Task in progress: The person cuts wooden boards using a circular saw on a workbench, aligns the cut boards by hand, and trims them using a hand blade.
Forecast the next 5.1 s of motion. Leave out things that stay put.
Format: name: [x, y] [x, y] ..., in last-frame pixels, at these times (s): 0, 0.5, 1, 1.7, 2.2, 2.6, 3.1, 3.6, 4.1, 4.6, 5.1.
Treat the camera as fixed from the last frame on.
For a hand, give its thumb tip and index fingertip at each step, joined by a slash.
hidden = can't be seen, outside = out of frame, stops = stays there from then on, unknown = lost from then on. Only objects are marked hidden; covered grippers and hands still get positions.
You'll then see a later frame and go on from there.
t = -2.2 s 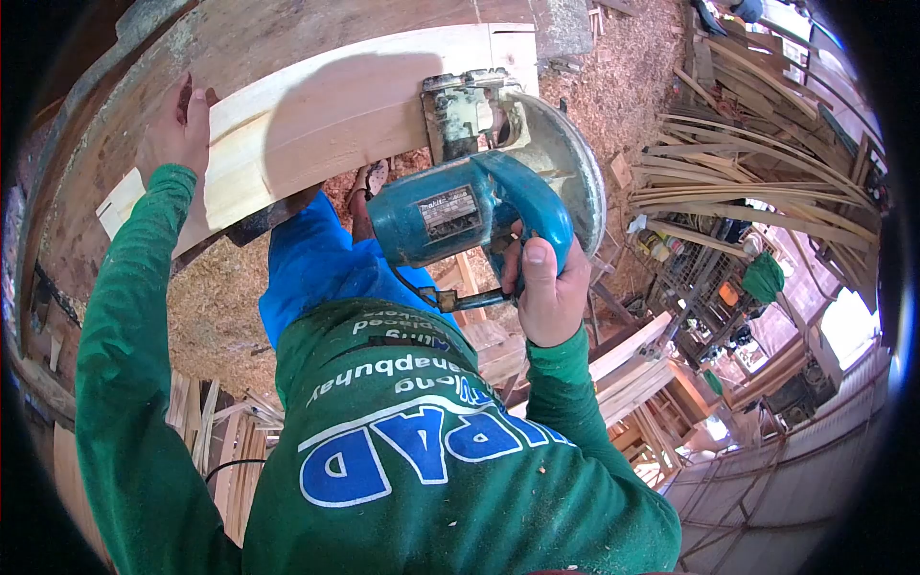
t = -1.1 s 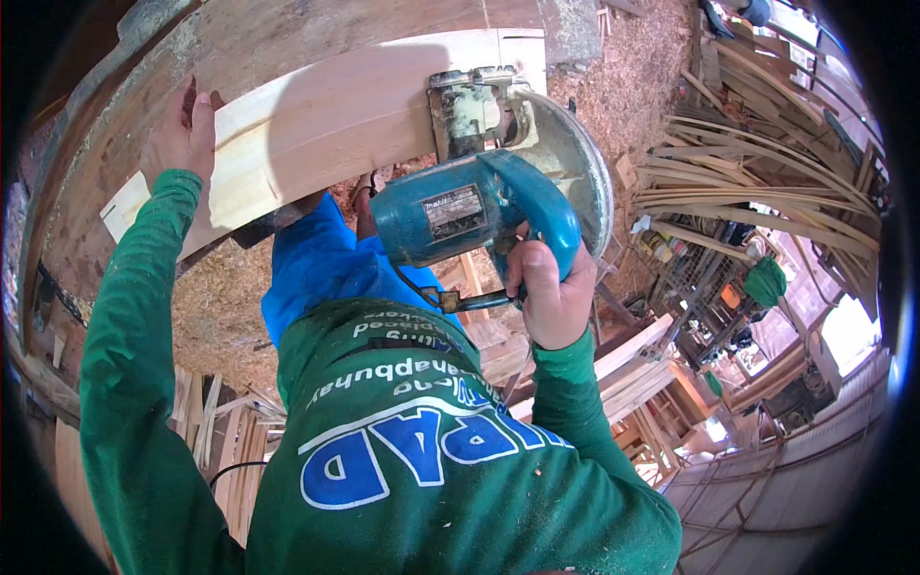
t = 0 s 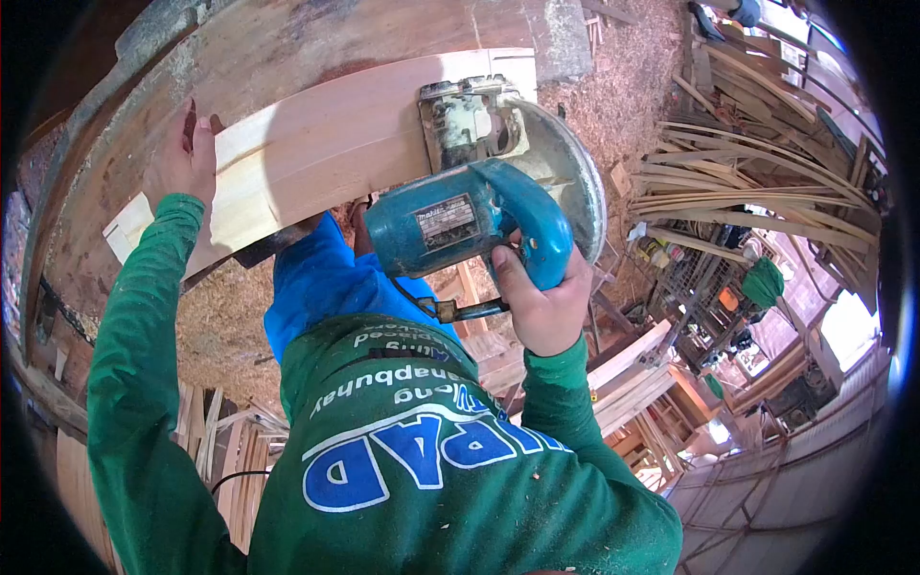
teal circular saw: [484, 201] [482, 198] [479, 192] [478, 181] [476, 167] [474, 151] [474, 146] [473, 132] [474, 129] [477, 133] [461, 69]
pale wooden board: [322, 147] [322, 148] [320, 155] [319, 159] [317, 162] [312, 165] [313, 171] [314, 173] [315, 181] [317, 189] [306, 185]
left hand: [205, 119]/[186, 103] [203, 123]/[187, 103] [203, 128]/[188, 111] [204, 133]/[187, 113] [204, 137]/[187, 111] [207, 140]/[190, 114] [207, 148]/[190, 119] [207, 150]/[191, 120] [211, 157]/[191, 127] [210, 165]/[192, 133] [214, 155]/[195, 129]
right hand: [502, 253]/[515, 236] [502, 254]/[516, 235] [503, 256]/[515, 227] [501, 247]/[515, 220] [504, 237]/[515, 208] [503, 225]/[512, 196] [506, 219]/[514, 188] [506, 208]/[513, 175] [511, 204]/[518, 171] [515, 211]/[519, 165] [497, 129]/[499, 100]

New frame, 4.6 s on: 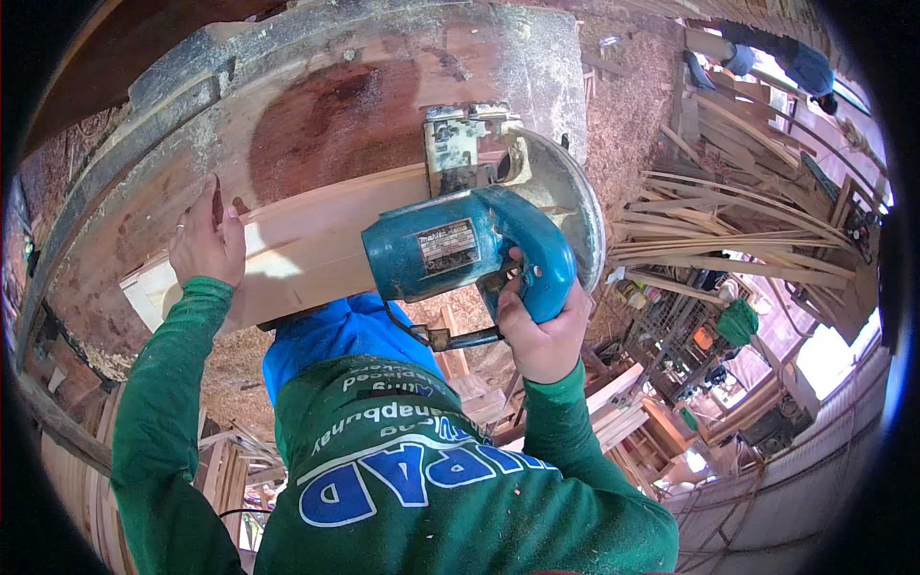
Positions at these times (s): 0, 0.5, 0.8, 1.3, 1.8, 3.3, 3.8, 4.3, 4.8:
teal circular saw: [483, 226] [477, 175] [487, 225] [496, 383] [442, 411] [466, 396] [489, 386] [500, 391] [515, 398]
pale wooden board: [325, 241] [315, 237] [291, 216] [373, 226] [402, 238] [257, 157] [327, 207] [313, 156] [335, 200]
left hand: [227, 211]/[209, 175] [230, 202]/[211, 170] [230, 169]/[214, 145] [484, 194]/[481, 121] [548, 253]/[574, 224] [239, 201]/[214, 128] [280, 287]/[233, 194] [281, 181]/[238, 142] [307, 203]/[270, 173]
right hand: [509, 297]/[515, 256] [502, 235]/[506, 205] [499, 274]/[514, 242] [498, 395]/[511, 380] [447, 419]/[452, 415] [470, 402]/[478, 391] [487, 397]/[502, 381] [499, 402]/[513, 384] [506, 415]/[521, 391]

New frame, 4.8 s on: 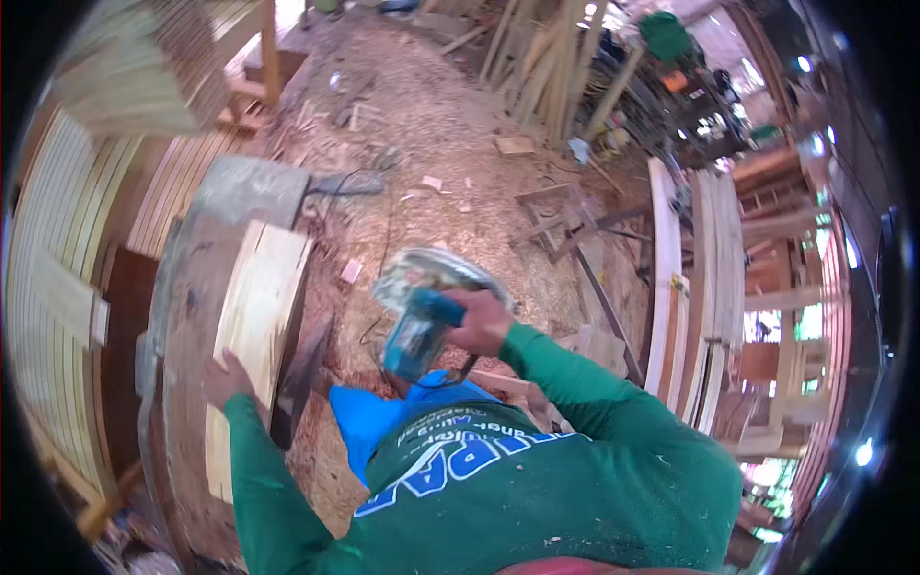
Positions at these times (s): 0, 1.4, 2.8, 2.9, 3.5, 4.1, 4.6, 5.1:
teal circular saw: [431, 312] [291, 322] stops
pale wooden board: [253, 342] [258, 364] [262, 367] stops
left hand: [227, 352]/[210, 358] [209, 370]/[212, 381] [213, 372]/[216, 385] stops
right hand: [444, 331]/[432, 302] [298, 306]/[317, 317] [297, 304]/[320, 311] [298, 304]/[323, 311] [297, 309]/[323, 305] [299, 307]/[322, 309] stops

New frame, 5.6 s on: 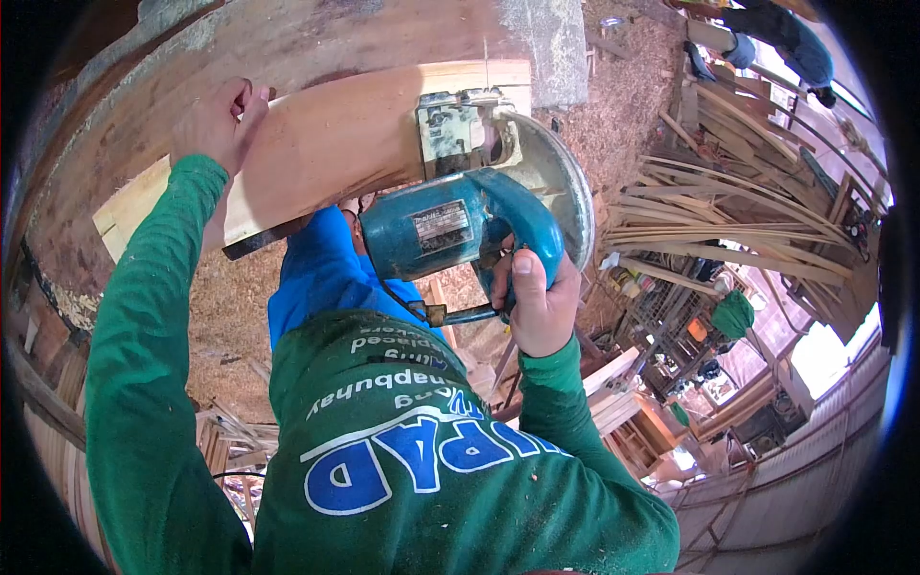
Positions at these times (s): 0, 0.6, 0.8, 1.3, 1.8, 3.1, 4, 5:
teal circular saw: [477, 208] [475, 198] [475, 200] [474, 191] [472, 183] [463, 155] [459, 142] [452, 135]
pale wooden board: [313, 148] [312, 151] [312, 157] [309, 161] [308, 169] [301, 171] [298, 173] [293, 178]
left hand: [267, 93]/[243, 104] [264, 98]/[239, 111] [263, 103]/[241, 111] [261, 108]/[239, 118] [261, 114]/[240, 124] [257, 121]/[239, 132] [257, 128]/[239, 137] [255, 134]/[239, 143]
right hand: [517, 251]/[507, 245] [491, 250]/[503, 237] [491, 262]/[505, 239] [497, 259]/[506, 232] [498, 254]/[505, 224] [495, 230]/[501, 200] [491, 216]/[497, 185] [483, 211]/[491, 178]

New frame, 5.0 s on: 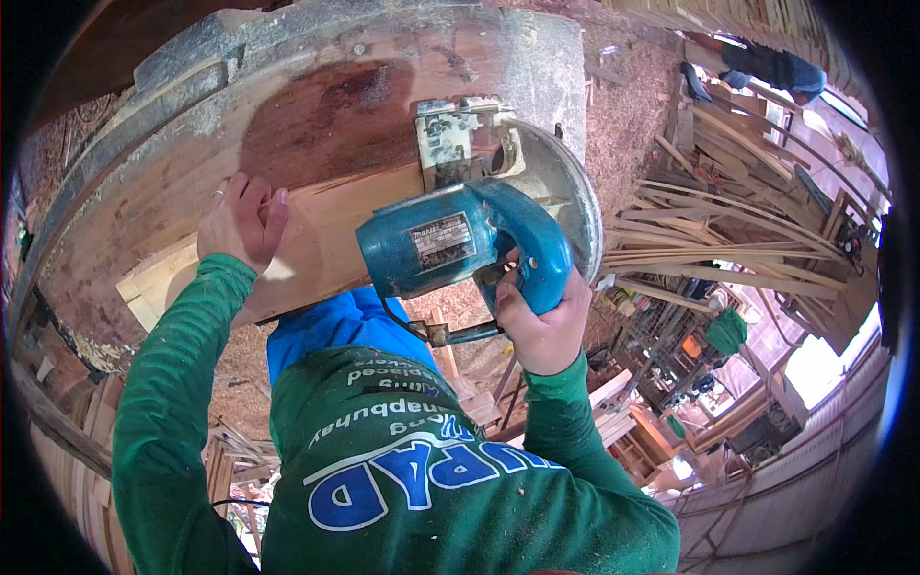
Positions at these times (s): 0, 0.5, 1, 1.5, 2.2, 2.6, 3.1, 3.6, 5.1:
teal circular saw: [479, 220] [475, 212] [462, 188] [534, 361] [488, 424] [494, 427] [492, 422] [511, 390] [512, 71]
pale wooden board: [322, 241] [320, 244] [304, 250] [333, 210] [385, 232] [385, 232] [335, 261] [236, 255] hidden
small wood offcut: hidden hidden hidden [509, 241] [527, 249] [541, 318] hidden hidden hidden
left hand: [281, 194]/[263, 201] [280, 196]/[264, 200] [280, 194]/[265, 194] [272, 168]/[261, 166] [526, 271]/[566, 239] [480, 79]/[465, 36] [500, 234]/[531, 185] [376, 242]/[398, 176] unknown
right hand: [505, 292]/[513, 262] [508, 286]/[512, 254] [492, 241]/[501, 211] [523, 377]/[537, 347] [472, 424]/[475, 414] [477, 427]/[480, 419] [485, 420]/[491, 410] [525, 377]/[521, 364] [445, 132]/[448, 132]

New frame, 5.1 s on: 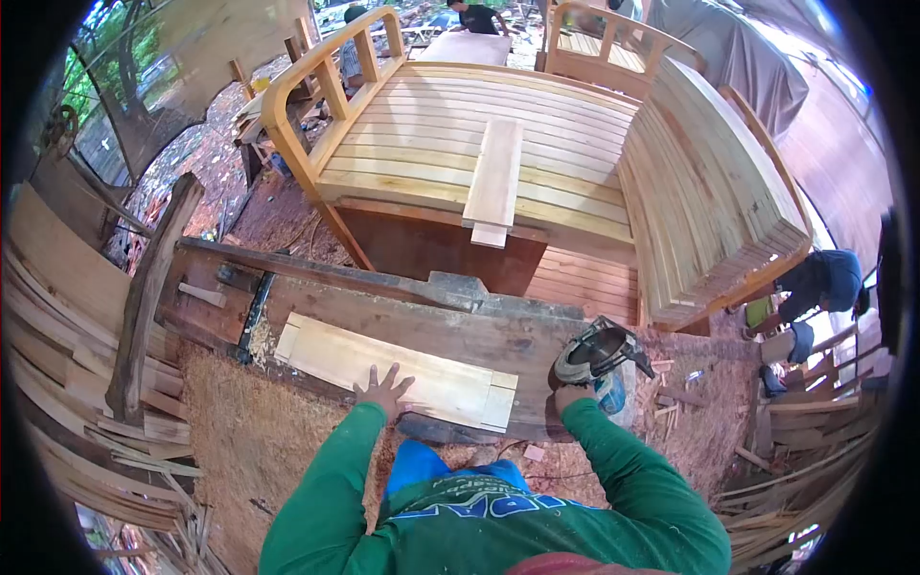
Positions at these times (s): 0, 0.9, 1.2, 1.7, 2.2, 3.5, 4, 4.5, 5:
pale wooden board: hidden [374, 364] [360, 331] [336, 304] [345, 289] [352, 286] stops
right hand: [560, 396]/[562, 399] [496, 400]/[518, 403] [469, 337]/[483, 353] [393, 307]/[405, 316] [412, 380]/[424, 380] [459, 544]/[457, 541] [467, 546]/[470, 540] [447, 536]/[451, 530] [448, 513]/[451, 509]

